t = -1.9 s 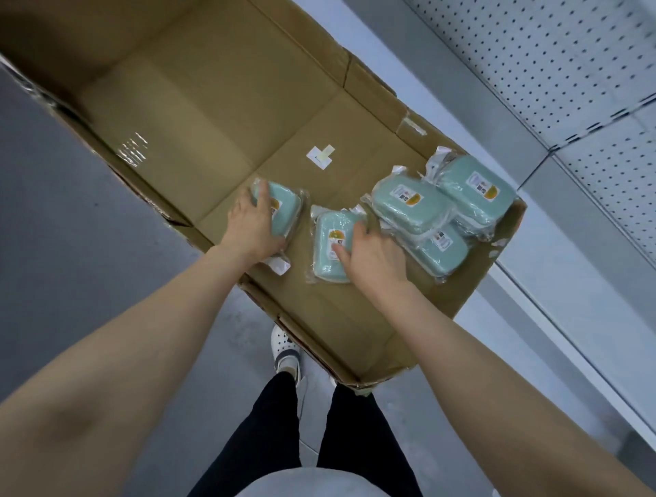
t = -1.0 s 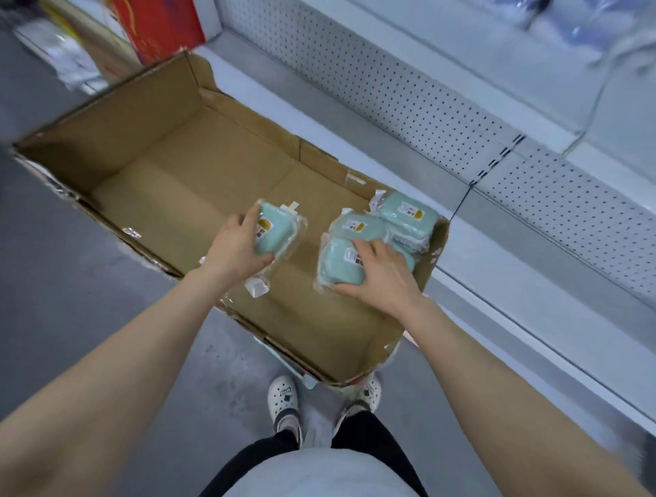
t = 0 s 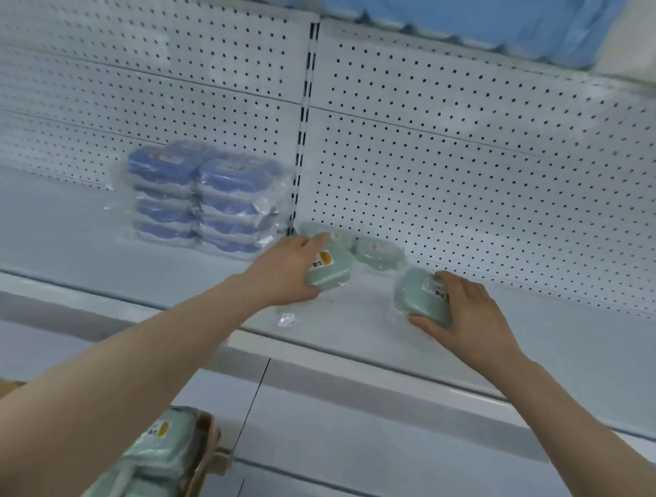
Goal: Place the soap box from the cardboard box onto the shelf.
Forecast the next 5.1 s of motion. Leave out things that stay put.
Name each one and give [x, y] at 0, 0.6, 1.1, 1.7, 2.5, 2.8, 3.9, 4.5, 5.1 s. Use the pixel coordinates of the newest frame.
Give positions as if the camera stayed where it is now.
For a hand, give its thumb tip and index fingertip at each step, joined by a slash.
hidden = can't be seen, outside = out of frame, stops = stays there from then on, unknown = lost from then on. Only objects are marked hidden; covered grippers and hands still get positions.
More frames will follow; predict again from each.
green soap box: [325, 265] [334, 227] [339, 225] [334, 229] stops
green soap box: [424, 296] [390, 233] [374, 232] [380, 239] stops
green soap box: [108, 484] [108, 484] [108, 484] [108, 484] [108, 484] [103, 485] outside [7, 484] [309, 285]
green soap box: [149, 490] [149, 490] [149, 490] [149, 490] [149, 490] outside outside [118, 460] [410, 288]
left hand: [317, 288]/[328, 231] [313, 228]/[337, 215] [343, 250]/[343, 217] [328, 260]/[338, 229] outside outside/[73, 463] outside outside [324, 312]/[296, 257]
right hand: [412, 319]/[436, 281] [385, 245]/[395, 219] [375, 242]/[380, 231] [375, 255]/[383, 238] outside/[151, 485] outside/[152, 483] outside outside/[124, 409] [409, 319]/[418, 264]

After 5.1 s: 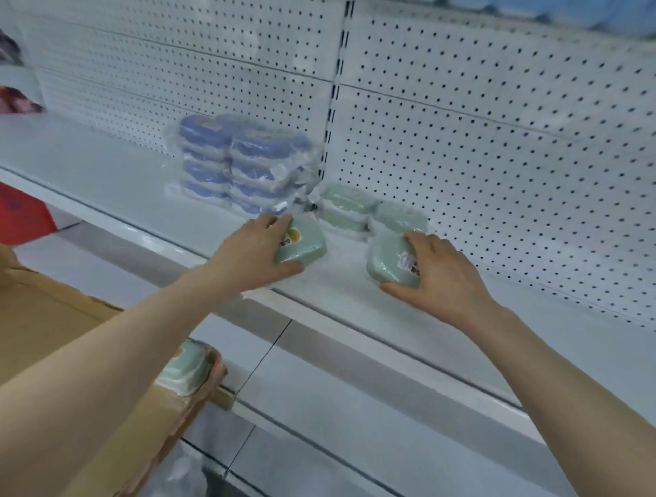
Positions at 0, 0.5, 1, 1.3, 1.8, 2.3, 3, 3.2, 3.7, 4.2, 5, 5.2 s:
green soap box: [297, 241] [360, 184] [361, 191] [362, 192] [348, 187] stops
green soap box: [395, 259] [440, 220] [399, 196] [396, 196] [404, 202] stops
green soap box: [182, 362] [182, 362] [182, 362] [182, 362] [182, 362] [182, 362] [182, 362] [191, 365] [76, 436] [67, 444] [99, 296] [167, 251]
green soap box: [182, 383] [182, 383] [182, 383] [182, 383] [182, 383] [182, 383] [182, 383] [182, 383] [167, 373] [146, 395] [176, 292] [248, 246]
left hand: [303, 265]/[289, 214] [353, 196]/[364, 166] [356, 199]/[370, 175] [349, 211]/[368, 180] [350, 205]/[363, 176] [283, 276]/[287, 249] [151, 386]/[169, 343] [165, 376]/[186, 333] [68, 451]/[62, 409] [57, 471]/[47, 422] [97, 314]/[81, 275] [164, 272]/[155, 225]
right hand: [383, 285]/[405, 236] [430, 242]/[450, 204] [397, 204]/[405, 186] [398, 202]/[401, 196] [402, 200]/[408, 194] [354, 275]/[358, 258] [209, 386]/[210, 359] [203, 384]/[202, 360] [163, 387]/[178, 359] [165, 402]/[118, 386] [146, 312]/[190, 270] [220, 263]/[264, 223]

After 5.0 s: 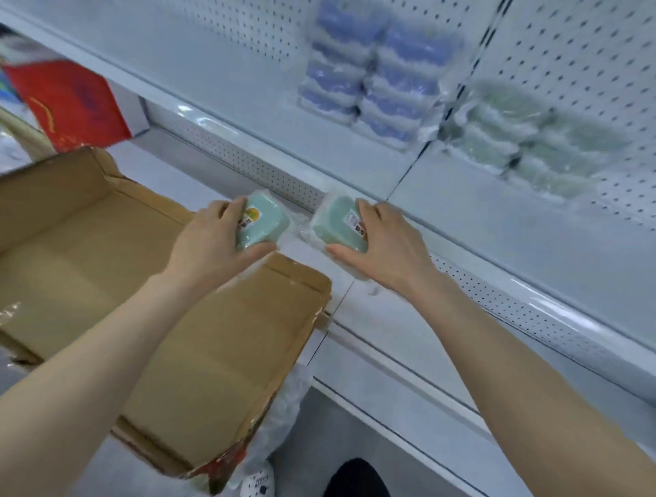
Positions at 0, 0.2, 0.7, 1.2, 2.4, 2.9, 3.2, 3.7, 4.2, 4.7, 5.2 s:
green soap box: [259, 220] [339, 178] [546, 96] [536, 84] [529, 84] stops
green soap box: [343, 224] [443, 181] outside [615, 96] [604, 111] stops
left hand: [276, 242]/[245, 197] [355, 204]/[333, 146] [549, 119]/[567, 60] [533, 92]/[552, 67] [577, 144]/[575, 124] [646, 362]/outside outside outside outside outside outside
right hand: [328, 245]/[356, 201] [424, 200]/[466, 154] [633, 178]/outside [605, 109]/[635, 67] [647, 169]/[655, 154] outside outside outside outside outside outside

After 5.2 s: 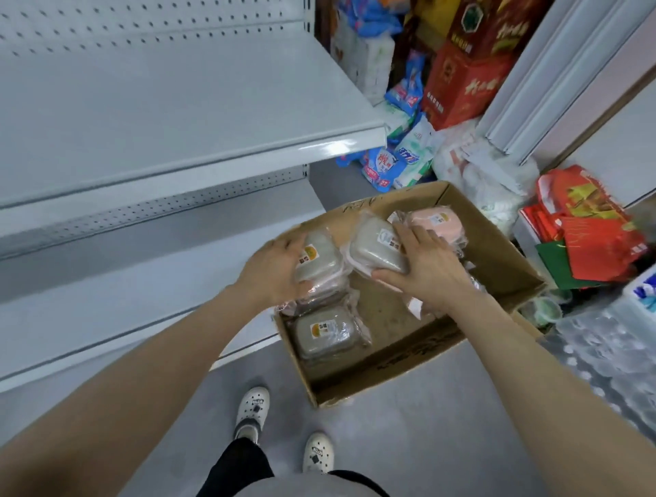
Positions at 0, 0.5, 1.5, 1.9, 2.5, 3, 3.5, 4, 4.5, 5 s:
gray soap box: [315, 257] [84, 185] outside outside outside stops
gray soap box: [377, 246] [247, 116] outside outside outside stops
gray soap box: [320, 291] [320, 291] [320, 291] [320, 291] [320, 291] [320, 291] [320, 291] [320, 291] [320, 274] [325, 258]
gray soap box: [326, 330] [326, 330] [326, 330] [326, 330] [326, 330] [326, 330] [326, 330] [318, 329] [367, 289] [376, 256]
left hand: [312, 283]/[305, 233] [100, 227]/[66, 149] outside outside outside [10, 150]/outside [282, 295]/[283, 277] [292, 310]/[293, 294] [321, 295]/[312, 255] [327, 281]/[311, 237]
right hand: [373, 270]/[396, 222] [238, 153]/[260, 74] outside outside outside [107, 136]/[114, 107] [348, 313]/[333, 284] [337, 348]/[315, 306] [370, 313]/[380, 273] [371, 281]/[391, 235]

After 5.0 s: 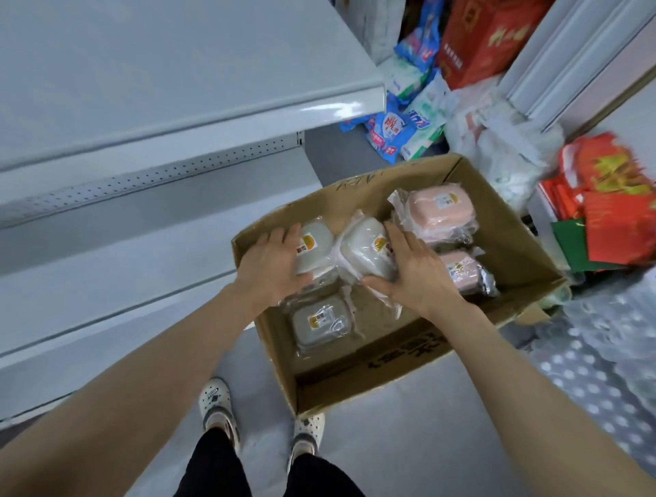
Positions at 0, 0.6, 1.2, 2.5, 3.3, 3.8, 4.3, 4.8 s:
gray soap box: [311, 247] outside outside outside outside stops
gray soap box: [368, 249] [137, 112] outside outside outside stops
gray soap box: [321, 321] [321, 321] [321, 321] [321, 321] [321, 321] [321, 321] [312, 324] [384, 278]
left hand: [313, 272]/[296, 221] [16, 238]/outside outside outside outside [262, 297]/[267, 271] [275, 298]/[278, 286] [314, 283]/[314, 244]
right hand: [362, 276]/[388, 222] [135, 169]/[142, 44] outside outside [18, 58]/[30, 5] [326, 309]/[318, 272] [325, 344]/[313, 298] [385, 301]/[401, 256]

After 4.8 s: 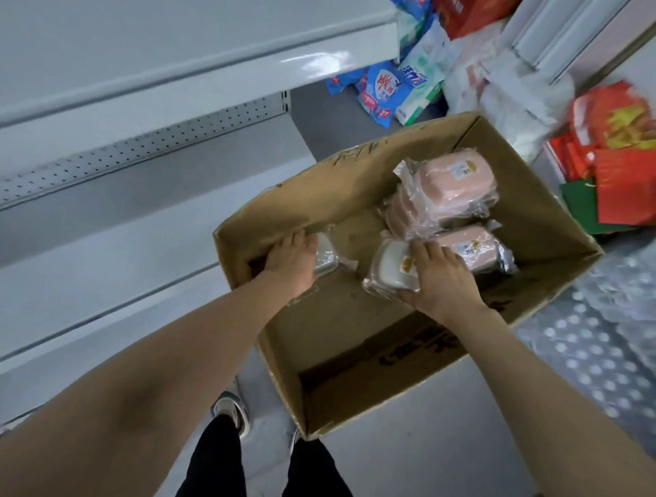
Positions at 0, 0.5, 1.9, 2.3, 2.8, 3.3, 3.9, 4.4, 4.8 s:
gray soap box: [316, 255] [323, 249] outside outside outside outside outside outside outside
gray soap box: [396, 265] [393, 241] outside outside outside outside outside outside outside
left hand: [315, 273]/[313, 230] [327, 268]/[313, 216] outside outside outside unknown
right hand: [398, 291]/[414, 239] [394, 267]/[416, 212] outside outside outside unknown

